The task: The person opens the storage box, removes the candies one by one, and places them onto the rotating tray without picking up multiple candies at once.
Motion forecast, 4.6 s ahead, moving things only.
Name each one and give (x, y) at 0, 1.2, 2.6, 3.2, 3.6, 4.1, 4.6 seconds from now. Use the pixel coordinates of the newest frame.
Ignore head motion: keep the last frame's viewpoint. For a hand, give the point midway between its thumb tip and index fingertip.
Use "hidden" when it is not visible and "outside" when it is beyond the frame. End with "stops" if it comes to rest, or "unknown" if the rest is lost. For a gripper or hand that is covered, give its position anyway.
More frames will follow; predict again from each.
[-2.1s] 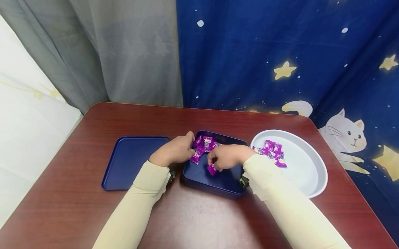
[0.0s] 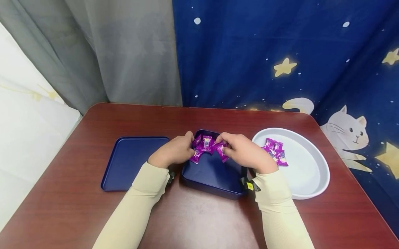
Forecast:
purple wrapped candy: (222, 151) (257, 145) (272, 146) stops
right hand: (217, 147) (256, 142) (270, 147) (267, 143) (262, 141) (244, 140) (227, 142)

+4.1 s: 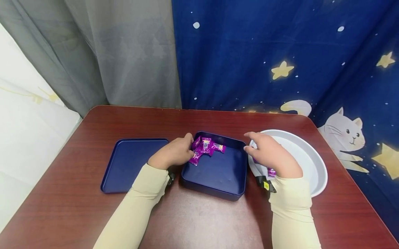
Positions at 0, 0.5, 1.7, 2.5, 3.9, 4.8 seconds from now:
purple wrapped candy: (219, 148) (219, 148) hidden (216, 155) (219, 162) (221, 158)
right hand: (242, 142) (226, 143) (208, 153) (212, 157) (218, 163) (218, 156)

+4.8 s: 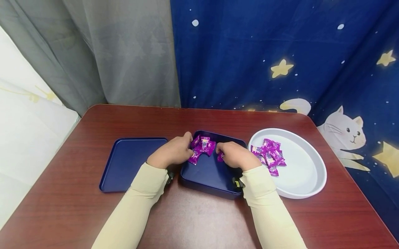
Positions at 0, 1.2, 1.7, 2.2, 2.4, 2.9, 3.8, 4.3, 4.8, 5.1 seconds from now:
purple wrapped candy: (220, 157) (221, 158) (221, 156) (221, 153) (222, 153) (222, 152) (222, 149) (232, 146) (249, 145) (257, 144)
right hand: (218, 155) (217, 157) (217, 155) (217, 152) (218, 152) (218, 153) (218, 149) (229, 146) (245, 144) (256, 143)

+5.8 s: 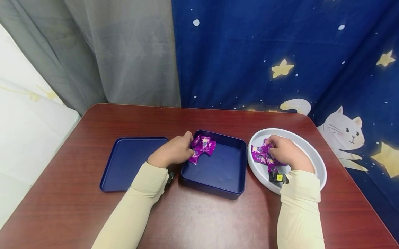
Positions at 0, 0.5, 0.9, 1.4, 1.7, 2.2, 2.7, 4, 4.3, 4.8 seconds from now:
purple wrapped candy: (194, 157) (194, 157) (194, 157) (194, 157) (194, 157) (194, 157) (194, 157) (198, 168) (199, 169) (200, 163)
right hand: (265, 148) (266, 148) (264, 144) (252, 138) (242, 139) (217, 146) (204, 152) (196, 167) (201, 169) (199, 165)

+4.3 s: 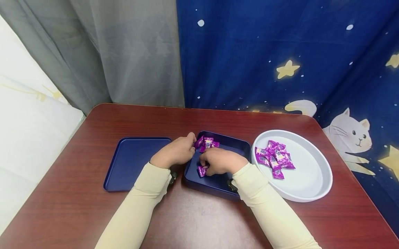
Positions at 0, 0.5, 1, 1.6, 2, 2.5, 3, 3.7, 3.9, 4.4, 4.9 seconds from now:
purple wrapped candy: (202, 170) (203, 165) (205, 164) (205, 156) (206, 155) (210, 153) (219, 155) (230, 153) (235, 152) (252, 145) (269, 143)
right hand: (205, 170) (202, 167) (205, 165) (201, 157) (204, 157) (207, 152) (214, 152) (226, 150) (231, 149) (249, 143) (266, 141)

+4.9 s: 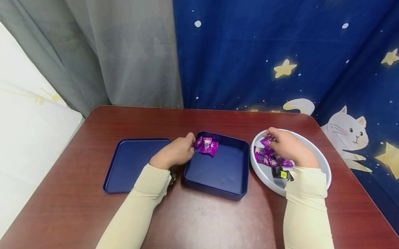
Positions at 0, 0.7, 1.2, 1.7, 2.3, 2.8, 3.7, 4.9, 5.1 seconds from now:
purple wrapped candy: (267, 142) (281, 146) (280, 148) (279, 148) (284, 152) stops
right hand: (264, 140) (278, 146) (277, 148) (277, 147) (275, 141) (265, 137) (222, 144) (203, 155) (204, 156)

